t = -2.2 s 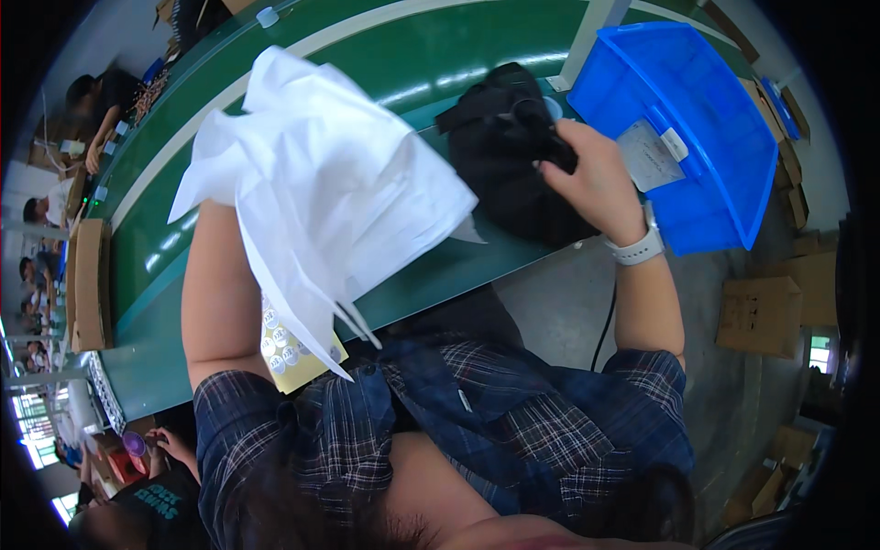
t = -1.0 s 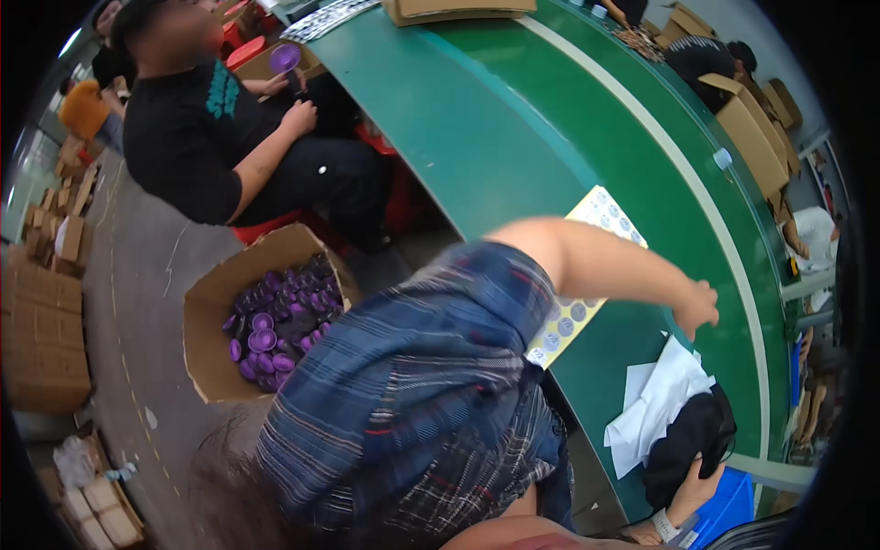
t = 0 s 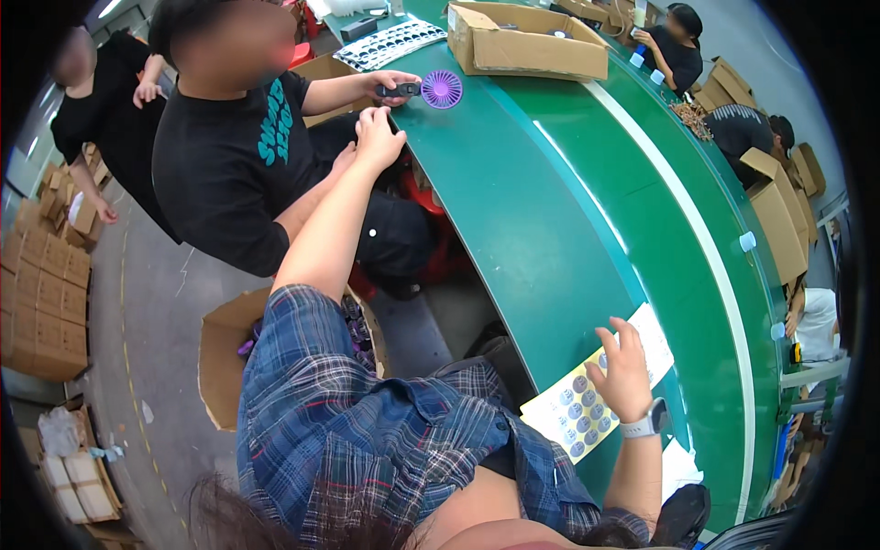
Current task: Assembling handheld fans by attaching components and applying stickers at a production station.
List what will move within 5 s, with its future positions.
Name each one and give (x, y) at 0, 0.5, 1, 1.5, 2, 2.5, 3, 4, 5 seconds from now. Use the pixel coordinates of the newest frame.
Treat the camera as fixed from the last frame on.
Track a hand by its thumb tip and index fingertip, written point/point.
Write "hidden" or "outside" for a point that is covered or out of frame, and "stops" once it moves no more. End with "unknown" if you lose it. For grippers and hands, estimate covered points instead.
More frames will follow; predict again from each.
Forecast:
purple and gray handheld fan: (419, 89) (406, 90) (409, 90) (424, 100) (451, 125) (451, 125) (492, 168) (545, 232) (545, 255)
left hand: (402, 136)/(387, 114) (402, 85)/(386, 64) (396, 84)/(385, 70) (432, 110)/(434, 92) (441, 97)/(426, 84) (497, 149)/(470, 143) (501, 182)/(485, 146) (529, 231)/(551, 218) (545, 272)/(561, 243)
right hand: (595, 370)/(604, 336) (581, 351)/(587, 327) (583, 343)/(587, 324) (586, 338)/(588, 322) (586, 338)/(588, 324) (583, 338)/(585, 322) stops

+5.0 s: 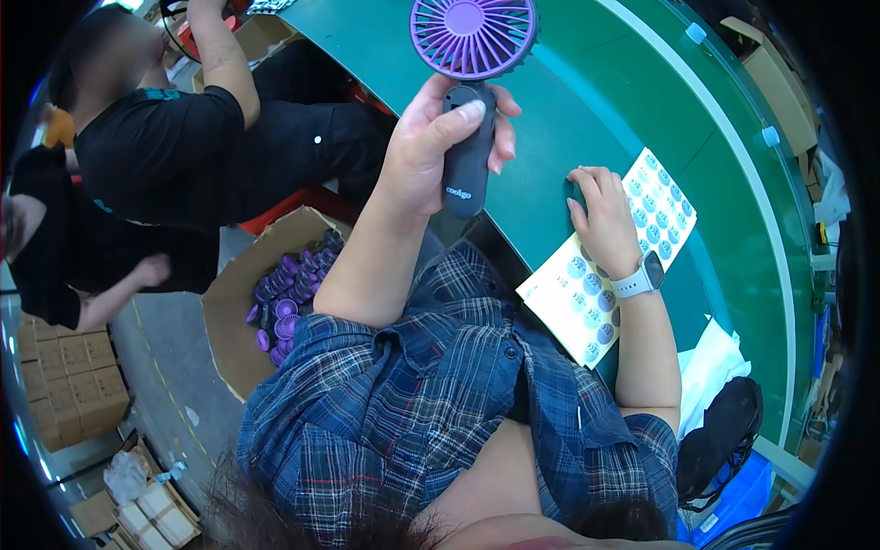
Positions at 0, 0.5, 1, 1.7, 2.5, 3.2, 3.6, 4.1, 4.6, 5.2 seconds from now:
purple and gray handheld fan: (470, 85) (448, 90) (440, 93) (410, 102) (390, 112) (365, 30) (358, 11) (359, 15) (375, 14) (375, 14)
left hand: (469, 100)/(494, 72) (432, 78)/(522, 75) (416, 90)/(487, 88) (386, 100)/(427, 111) (384, 120)/(403, 119) (384, 33)/(379, 35) (351, 17)/(336, 24) (363, 27)/(332, 26) (558, 296)/(583, 246) (528, 317)/(572, 276)

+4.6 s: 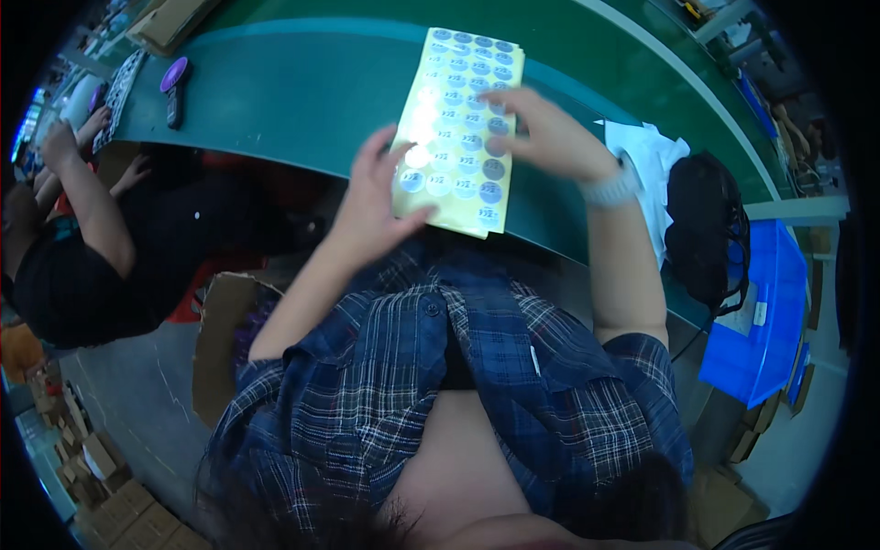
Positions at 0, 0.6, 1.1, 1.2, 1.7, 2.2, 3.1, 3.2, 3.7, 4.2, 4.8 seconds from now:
left hand: (421, 199)/(405, 142) (416, 236)/(420, 174) (420, 249)/(436, 178) (410, 253)/(427, 180) (410, 253)/(431, 170) (410, 244)/(424, 166) (426, 241)/(436, 160) (444, 228)/(445, 141) (612, 435)/(588, 379) (721, 436)/(720, 392) (692, 417)/(702, 350)
right hand: (493, 141)/(485, 99) (463, 55)/(481, 41) (477, 59)/(488, 48) (469, 62)/(478, 49) (469, 62)/(471, 53) (474, 60)/(474, 53) (512, 54)/(520, 38) (519, 56)/(530, 42) (513, 61)/(525, 47) (508, 58)/(523, 47) (511, 50)/(524, 40)

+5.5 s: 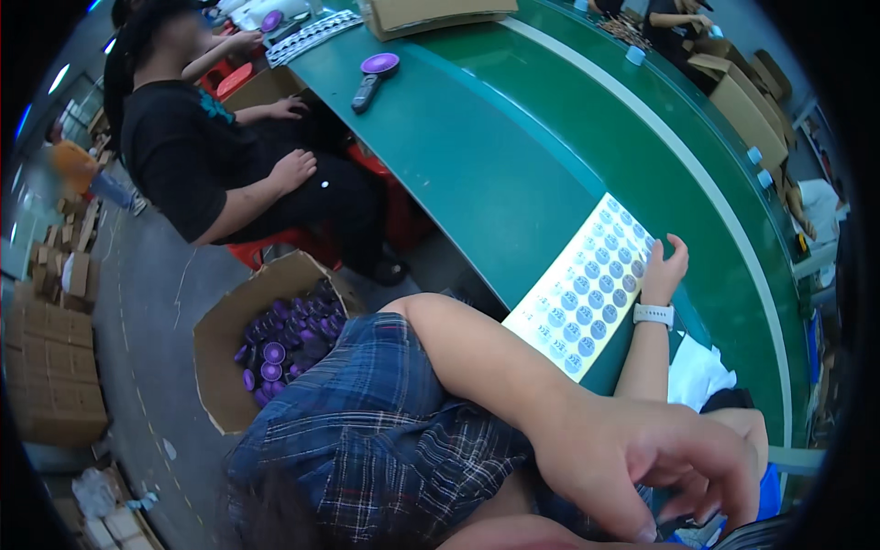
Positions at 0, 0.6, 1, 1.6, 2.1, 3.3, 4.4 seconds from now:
left hand: outside outside (699, 349)/(741, 369) (739, 379)/(744, 424) (742, 422)/(725, 498) outside (481, 134)/(484, 109)

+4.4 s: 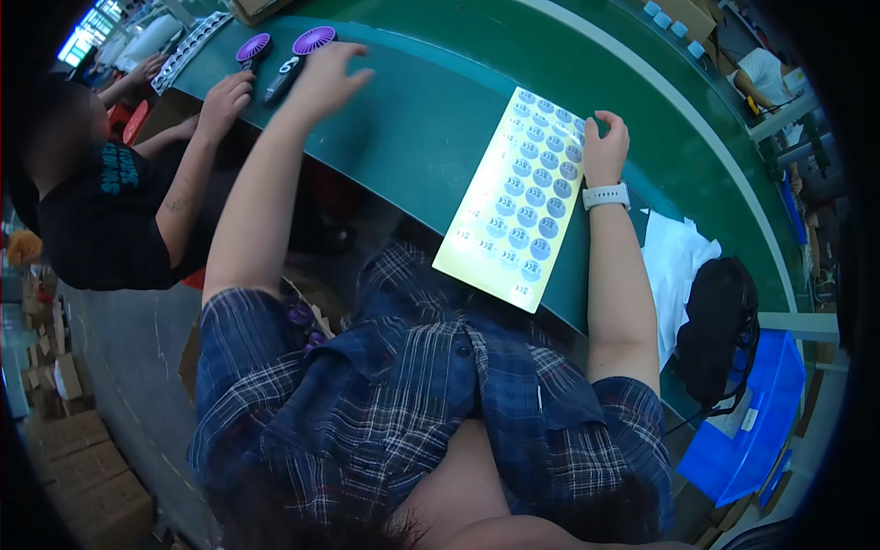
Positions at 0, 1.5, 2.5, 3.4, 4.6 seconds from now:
purple and gray handheld fan: (297, 60) (417, 208) (333, 69) (463, 192) (451, 208)
yellow sheets of round stickers: (518, 197) (518, 197) (466, 186) (533, 231) (533, 231)
left hand: (366, 71)/(363, 46) (435, 252)/(420, 218) (326, 135)/(337, 77) (482, 242)/(471, 194) (448, 242)/(463, 213)
right hand: (588, 121)/(597, 117) (577, 114)/(582, 104) (509, 176)/(493, 128) (591, 176)/(619, 162) (548, 120)/(550, 119)

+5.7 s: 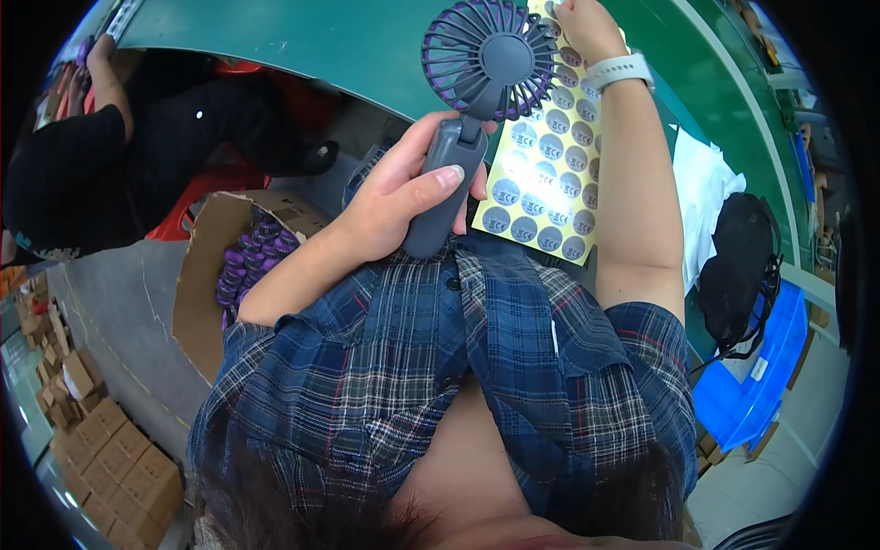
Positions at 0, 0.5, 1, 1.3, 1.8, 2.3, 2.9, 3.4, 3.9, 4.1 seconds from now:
purple and gray handheld fan: (467, 126) (484, 132) (501, 144) (502, 146) (510, 158) (509, 155) (507, 154) (532, 167) (564, 154) (560, 158)
round silver CE sticker: (554, 8) (561, 79) (565, 87) (588, 88) (576, 101) (570, 98) (563, 95) (589, 102) (634, 109) (628, 112)
left hand: (460, 170)/(482, 125) (483, 181)/(494, 130) (497, 197)/(504, 135) (491, 202)/(504, 139) (500, 212)/(513, 150) (501, 214)/(512, 149) (499, 213)/(509, 149) (506, 201)/(550, 174) (481, 169)/(556, 228) (490, 179)/(556, 232)
right hand: (564, 13)/(569, 20) (602, 89)/(590, 77) (590, 99)/(596, 92) (614, 95)/(622, 83) (606, 101)/(618, 101) unknown

